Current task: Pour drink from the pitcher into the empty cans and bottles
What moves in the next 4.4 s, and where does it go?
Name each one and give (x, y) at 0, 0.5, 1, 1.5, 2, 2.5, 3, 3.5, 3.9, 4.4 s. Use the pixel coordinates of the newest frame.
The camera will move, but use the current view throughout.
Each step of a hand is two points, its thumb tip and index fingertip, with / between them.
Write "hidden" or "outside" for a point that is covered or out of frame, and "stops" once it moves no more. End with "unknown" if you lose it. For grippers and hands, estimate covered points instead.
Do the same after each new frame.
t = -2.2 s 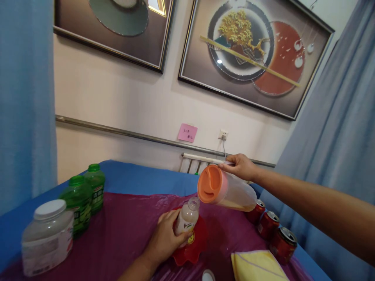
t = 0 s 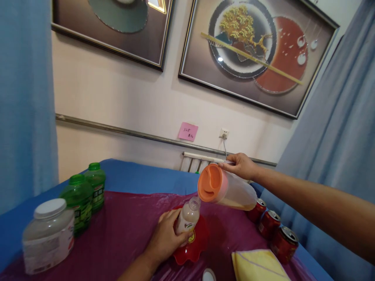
clear pitcher with orange lid: (227, 188) (227, 190) (226, 191) (225, 191) (225, 200) (231, 202) (240, 199) stops
white bottle cap: (209, 276) (209, 276) (209, 276) (209, 276) (209, 276) (209, 276) (209, 276) (212, 280) (222, 213) (205, 191)
right hand: (217, 165)/(235, 167) (217, 166)/(234, 168) (217, 167)/(234, 169) (217, 167)/(234, 169) (236, 173)/(243, 185) (247, 190)/(247, 201) (250, 224)/(249, 220) outside/(210, 280) (223, 218)/(216, 208) (208, 188)/(209, 189)

